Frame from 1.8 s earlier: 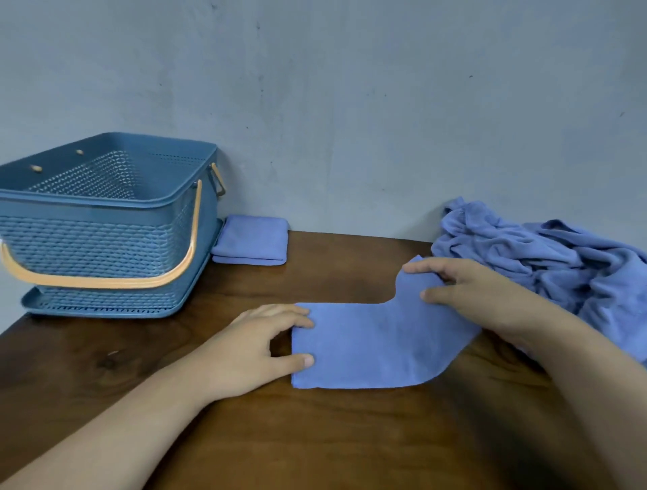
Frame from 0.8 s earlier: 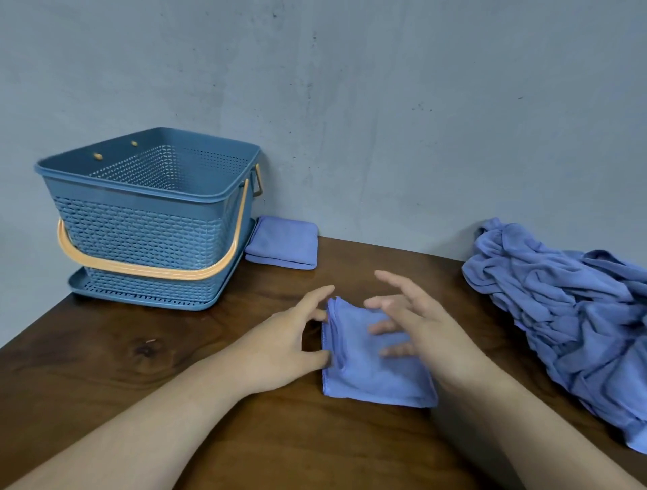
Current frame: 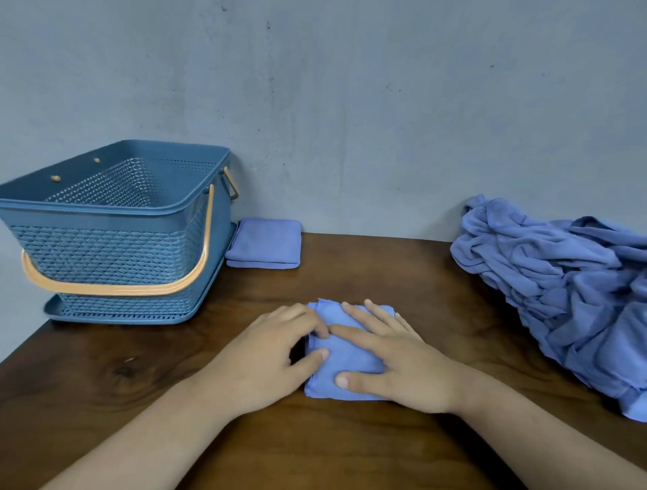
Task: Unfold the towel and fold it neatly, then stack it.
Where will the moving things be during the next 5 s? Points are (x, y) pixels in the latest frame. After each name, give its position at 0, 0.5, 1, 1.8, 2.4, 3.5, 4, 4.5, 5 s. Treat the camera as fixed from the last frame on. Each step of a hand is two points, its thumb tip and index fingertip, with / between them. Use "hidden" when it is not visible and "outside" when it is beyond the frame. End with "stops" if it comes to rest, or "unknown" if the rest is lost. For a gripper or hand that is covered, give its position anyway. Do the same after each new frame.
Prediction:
blue towel: (347, 354) (357, 351) (329, 296) (267, 227) (261, 232) stops
blue towel: hidden hidden hidden hidden hidden hidden hidden outside (581, 184)
left hand: (329, 353)/(329, 340) (301, 312)/(293, 292) (290, 280)/(292, 265) (258, 279)/(233, 253) (266, 283)/(242, 256) (333, 336)/(335, 293) (442, 316)/(445, 299) outside (532, 66)/(521, 76)
right hand: (339, 377)/(326, 324) (376, 319)/(386, 322) (351, 255)/(350, 237) (278, 223)/(292, 214) (272, 217)/(272, 199) (449, 329)/(434, 295) (538, 283)/(529, 262) (535, 299)/(515, 304) (532, 303)/(513, 304)

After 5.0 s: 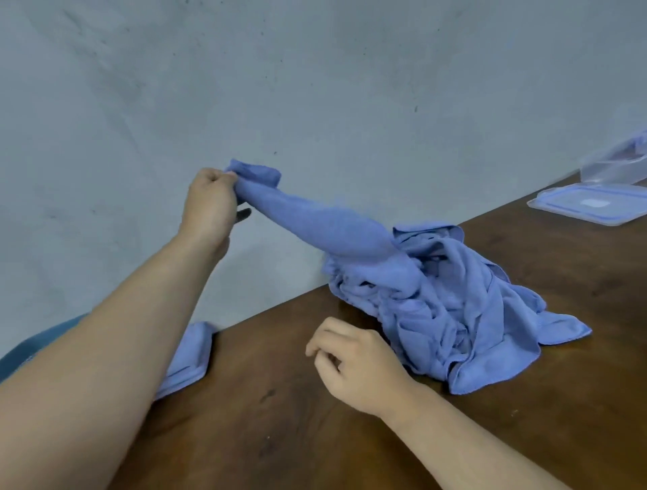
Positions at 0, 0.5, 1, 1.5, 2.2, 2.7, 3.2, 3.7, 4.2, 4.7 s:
blue towel: (334, 230) (302, 394) (291, 445) (283, 478) (269, 478) (267, 475) (263, 481) (258, 468) (271, 469) (273, 477)
left hand: (232, 187)/(242, 187) (233, 345)/(231, 353) (232, 391)/(225, 367) (228, 387)/(234, 396) (234, 388)/(245, 375) (258, 407)/(270, 382) (260, 403)/(256, 371) (197, 379)/(211, 383) (247, 410)/(234, 426) (253, 391)/(249, 374)
right hand: (322, 347)/(311, 354) (317, 356)/(305, 362) (282, 425)/(312, 432) (292, 454)/(276, 456) (269, 385)/(261, 353) (265, 380)/(258, 368) (261, 384)/(252, 377) (284, 338)/(277, 342) (273, 349)/(299, 360) (264, 367)/(237, 362)

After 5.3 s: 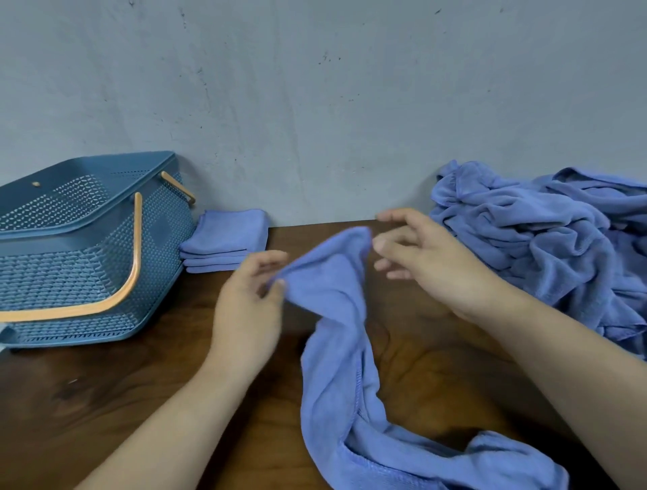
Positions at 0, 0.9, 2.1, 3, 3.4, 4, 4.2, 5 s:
blue towel: (342, 394) (353, 394) (397, 380) (350, 344) (355, 338) (343, 350) (338, 347) (339, 338)
left hand: (277, 289)/(284, 262) (353, 327)/(329, 322) (343, 337)/(361, 333) (309, 315)/(292, 339) (245, 347)/(240, 380) (243, 384)/(220, 399) (274, 388)/(290, 381) (355, 409)/(363, 376)
right hand: (378, 246)/(372, 225) (377, 295)/(382, 302) (385, 275)/(388, 264) (377, 335)/(404, 337) (429, 317)/(440, 340) (418, 330)/(421, 315) (408, 378)/(379, 340) (363, 376)/(350, 369)

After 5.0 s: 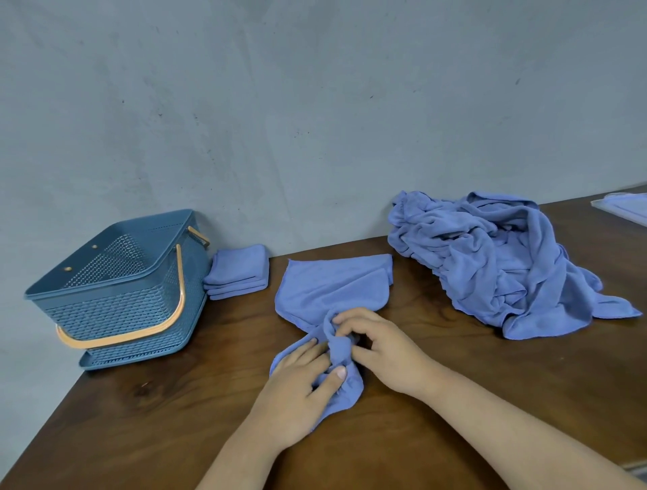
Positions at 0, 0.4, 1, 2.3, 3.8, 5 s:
blue towel: (328, 323) (333, 327) (340, 339) (347, 337) (348, 339) (357, 326)
left hand: (341, 363)/(347, 348) (321, 355)/(329, 340) (320, 397)/(314, 386) (328, 264)/(312, 251) (312, 472)/(309, 442) (289, 442)/(300, 427)
right hand: (346, 345)/(337, 341) (372, 340)/(368, 321) (424, 364)/(399, 346) (352, 262)/(360, 242) (443, 408)/(438, 410) (465, 381)/(455, 387)

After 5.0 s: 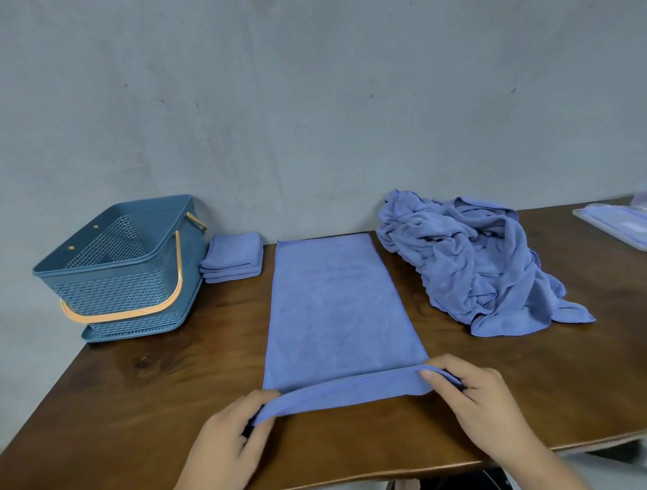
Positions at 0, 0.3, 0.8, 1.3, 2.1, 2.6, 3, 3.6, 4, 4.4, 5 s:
blue towel: (339, 318) (339, 330) (344, 324) (337, 294) (336, 327) (337, 357) (341, 355) (335, 327) (335, 329) (332, 331) (336, 334)
left hand: (272, 415)/(283, 403) (268, 412)/(273, 417) (270, 364)/(280, 370) (276, 252)/(270, 268) (338, 336)/(329, 302) (300, 363)/(293, 327) (285, 310)/(289, 306) (275, 300)/(269, 306) (277, 304)/(283, 295) (271, 306)/(278, 301) (271, 306)/(276, 288)
right hand: (428, 372)/(419, 376) (429, 369)/(425, 372) (415, 336)/(435, 359) (378, 239)/(390, 248) (342, 330)/(341, 297) (367, 343)/(368, 309) (381, 296)/(371, 293) (387, 284)/(394, 289) (383, 288)/(376, 285) (381, 290)/(372, 285) (383, 282)/(374, 270)

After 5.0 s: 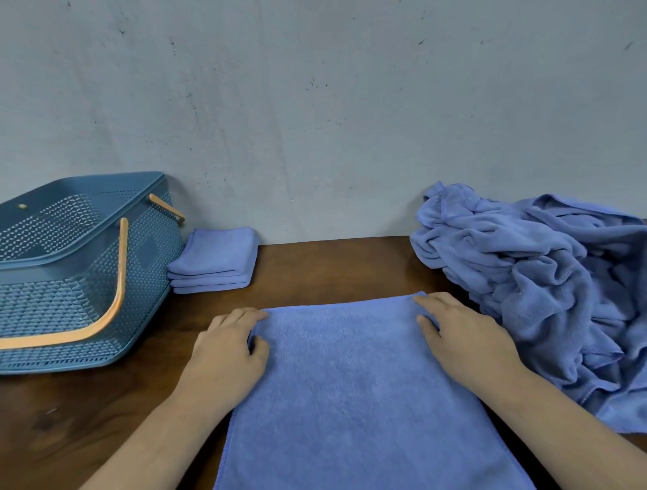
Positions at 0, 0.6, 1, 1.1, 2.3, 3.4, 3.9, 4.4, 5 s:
blue towel: (352, 392) (354, 400) (354, 408) (355, 409) (350, 431) (357, 413) (360, 429) (350, 379) (349, 352)
left hand: (258, 336)/(267, 309) (318, 355)/(316, 311) (302, 342)/(300, 308) (304, 344)/(304, 314) outside/(329, 474) outside outside (222, 374)/(222, 391) (264, 333)/(276, 310)
right hand: (425, 313)/(410, 293) (382, 347)/(377, 304) (392, 337)/(386, 300) (390, 340)/(383, 306) (473, 482)/(443, 404) outside/(455, 481) outside/(481, 479) (473, 363)/(473, 377) (432, 329)/(414, 314)

